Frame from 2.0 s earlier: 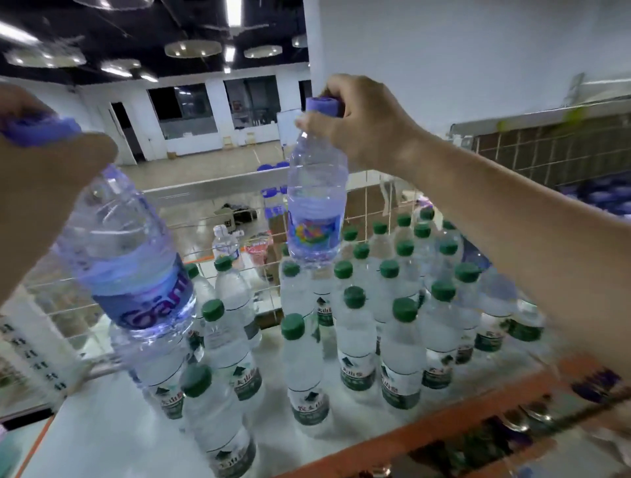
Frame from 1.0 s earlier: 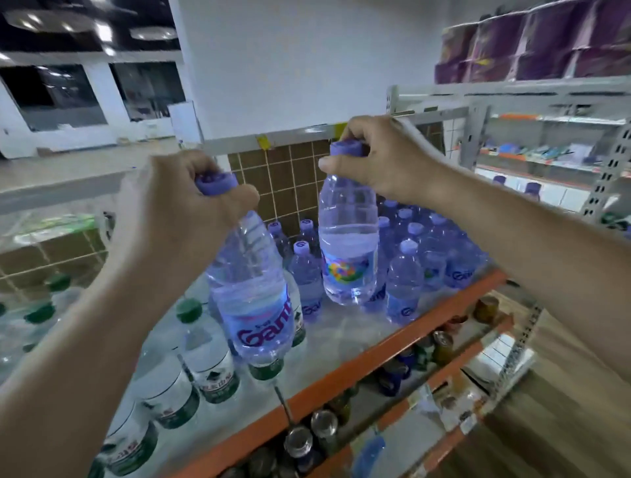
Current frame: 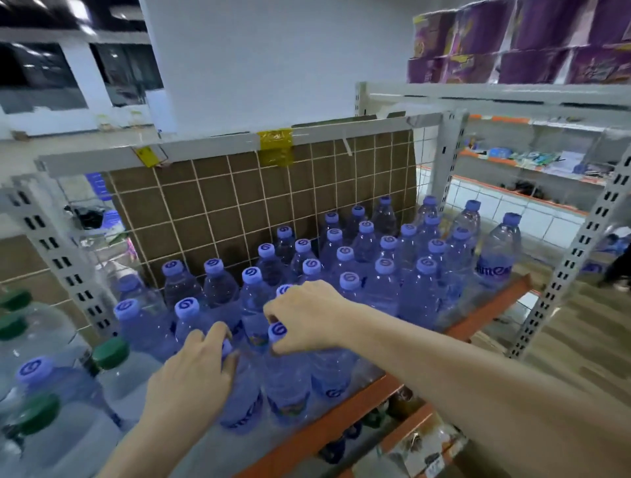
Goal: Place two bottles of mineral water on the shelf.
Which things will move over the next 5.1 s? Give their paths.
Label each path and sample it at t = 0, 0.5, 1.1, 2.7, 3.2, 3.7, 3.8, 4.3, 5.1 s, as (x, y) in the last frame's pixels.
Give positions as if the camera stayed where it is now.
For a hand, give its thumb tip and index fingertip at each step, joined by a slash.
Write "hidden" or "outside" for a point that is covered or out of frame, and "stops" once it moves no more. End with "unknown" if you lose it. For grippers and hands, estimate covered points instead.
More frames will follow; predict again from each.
purple-capped water bottle: (64, 394) (64, 394) (64, 394) (64, 394) (64, 394) (64, 394) (64, 394) (61, 351) (53, 256)
left hand: (241, 343)/(229, 345) (224, 351)/(216, 302) outside unknown
right hand: (271, 339)/(282, 320) (272, 338)/(276, 326) (2, 419)/(41, 386) outside unknown

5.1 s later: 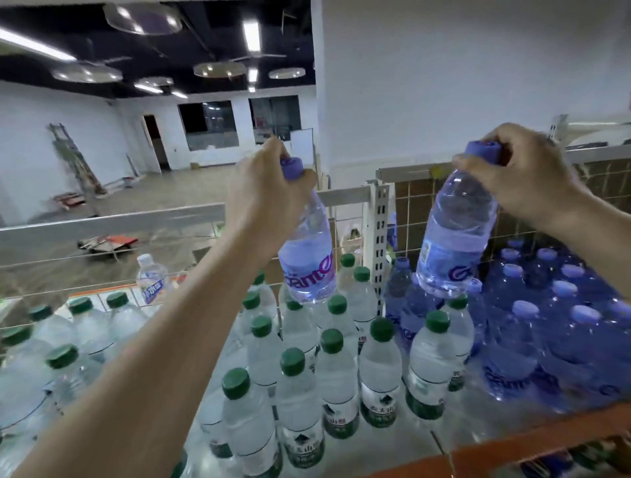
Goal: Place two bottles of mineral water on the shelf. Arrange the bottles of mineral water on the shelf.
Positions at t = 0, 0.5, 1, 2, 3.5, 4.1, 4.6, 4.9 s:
purple-capped water bottle: (304, 235) (447, 229) (600, 218) outside outside (628, 268) hidden hidden
purple-capped water bottle: (456, 225) (536, 206) outside (611, 370) (568, 348) stops
left hand: (306, 165)/(291, 166) (455, 156)/(436, 158) (624, 141)/(587, 145) outside outside outside/(630, 232) (630, 214)/(609, 212) (581, 226)/(559, 228)
right hand: (453, 153)/(471, 153) (626, 111)/outside outside outside outside outside (611, 223)/(611, 216) (584, 234)/(582, 233)

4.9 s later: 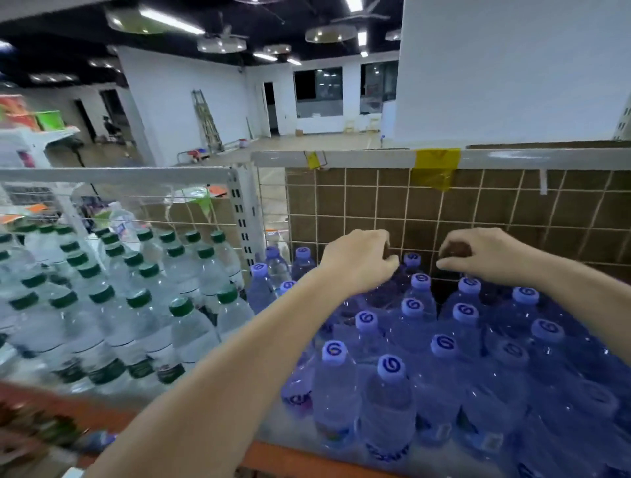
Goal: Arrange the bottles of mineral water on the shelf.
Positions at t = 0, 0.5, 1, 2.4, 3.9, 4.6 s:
green-capped water bottle: (181, 350) (181, 350) (179, 345) (176, 344) (159, 347) hidden
green-capped water bottle: (216, 339) (216, 339) (207, 334) (183, 276) hidden hidden
purple-capped water bottle: hidden hidden hidden hidden (247, 261) (273, 269)
left hand: (396, 250)/(385, 248) (203, 270)/(192, 275) (187, 308)/(173, 304) (161, 309)/(186, 305) (269, 243)/(268, 238) (283, 254)/(281, 249)
right hand: (434, 264)/(440, 263) (261, 272)/(273, 271) (207, 304)/(220, 295) (184, 274)/(186, 271) (327, 242)/(332, 240) (317, 273)/(324, 267)

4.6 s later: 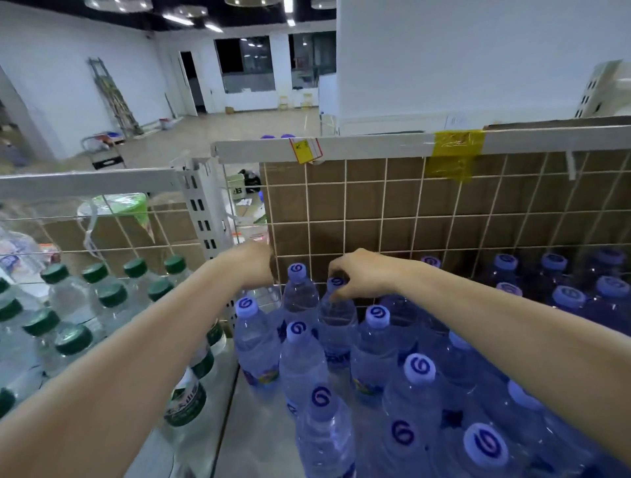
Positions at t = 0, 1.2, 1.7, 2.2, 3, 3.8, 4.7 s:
purple-capped water bottle: (397, 315) (397, 315) (397, 311) (381, 295) hidden (382, 295) (382, 295)
purple-capped water bottle: (256, 345) (256, 345) (256, 345) (256, 345) (257, 348) (250, 346) (268, 362)
purple-capped water bottle: (302, 367) (302, 367) (302, 367) (302, 367) (302, 367) (300, 343) (306, 348)
left hand: (277, 278)/(270, 269) (269, 272)/(271, 263) (310, 268)/(312, 254) (299, 271)/(303, 266) (266, 322)/(261, 304) (251, 318)/(256, 306) (387, 328)/(373, 313)
right hand: (328, 299)/(332, 287) (369, 260)/(376, 251) (385, 296)/(393, 285) (369, 279)/(376, 269) (298, 324)/(301, 303) (281, 314)/(288, 298) (437, 315)/(453, 302)

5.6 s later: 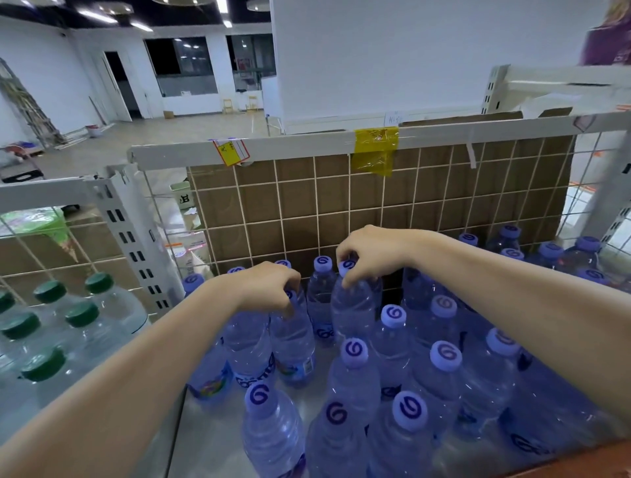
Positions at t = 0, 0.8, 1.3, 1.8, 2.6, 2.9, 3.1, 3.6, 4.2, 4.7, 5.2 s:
purple-capped water bottle: hidden hidden (463, 301) (463, 301) (463, 301) (463, 301) (465, 304) (439, 299) (422, 295) (427, 291) hidden
purple-capped water bottle: (352, 307) (335, 325) (335, 325) (335, 325) (335, 325) hidden hidden hidden hidden hidden hidden
purple-capped water bottle: hidden (364, 284) (372, 281) (372, 286) (370, 287) (384, 290) (384, 290) hidden hidden hidden hidden
purple-capped water bottle: hidden hidden (424, 294) (424, 294) (424, 294) (425, 294) (424, 295) (394, 300) (382, 301) (385, 299) hidden
left hand: (297, 313)/(300, 297) (318, 284)/(306, 281) (364, 255)/(356, 244) (372, 262)/(364, 250) (373, 255)/(367, 238) (446, 275)/(423, 267) (439, 284)/(426, 270) (403, 282)/(392, 272) (391, 290)/(384, 281) (415, 255)/(397, 250) (473, 247)/(467, 226)
right hand: (339, 285)/(347, 276) (359, 276)/(358, 262) (431, 244)/(429, 227) (413, 256)/(405, 248) (407, 250)/(397, 235) (462, 273)/(477, 265) (465, 281)/(471, 271) (437, 285)/(437, 274) (415, 282)/(417, 275) (463, 234)/(460, 232) (502, 272)/(506, 260)

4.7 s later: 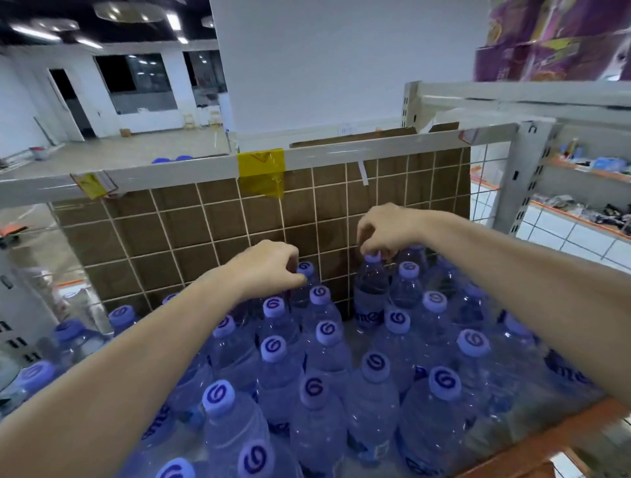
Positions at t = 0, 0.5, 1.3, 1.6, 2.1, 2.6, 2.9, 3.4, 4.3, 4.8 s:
purple-capped water bottle: (371, 294) (384, 283) (349, 280) (345, 282) (347, 274) hidden hidden hidden hidden hidden
purple-capped water bottle: (405, 294) (410, 293) (367, 312) (363, 315) (360, 312) (360, 312) (360, 312) (360, 312) (360, 312) hidden
purple-capped water bottle: hidden hidden (429, 257) (429, 257) (429, 257) (430, 265) (419, 269) (391, 272) (397, 264) (401, 259)
purple-capped water bottle: hidden hidden hidden hidden (449, 280) (450, 281) (447, 284) (410, 296) (411, 293) hidden
left hand: (307, 277)/(293, 274) (374, 263)/(372, 240) (345, 268)/(356, 253) (344, 268)/(353, 259) (370, 246)/(371, 232) (421, 247)/(419, 233) (417, 252)/(416, 238) (389, 257)/(394, 252) (444, 247)/(434, 245) (485, 295)/(485, 281)
right hand: (358, 251)/(357, 249) (401, 286)/(407, 273) (358, 293)/(362, 284) (356, 298)/(357, 287) (410, 243)/(407, 242) (440, 273)/(446, 262) (433, 273)/(436, 264) (397, 285)/(398, 275) (462, 234)/(452, 234) (461, 263)/(470, 252)

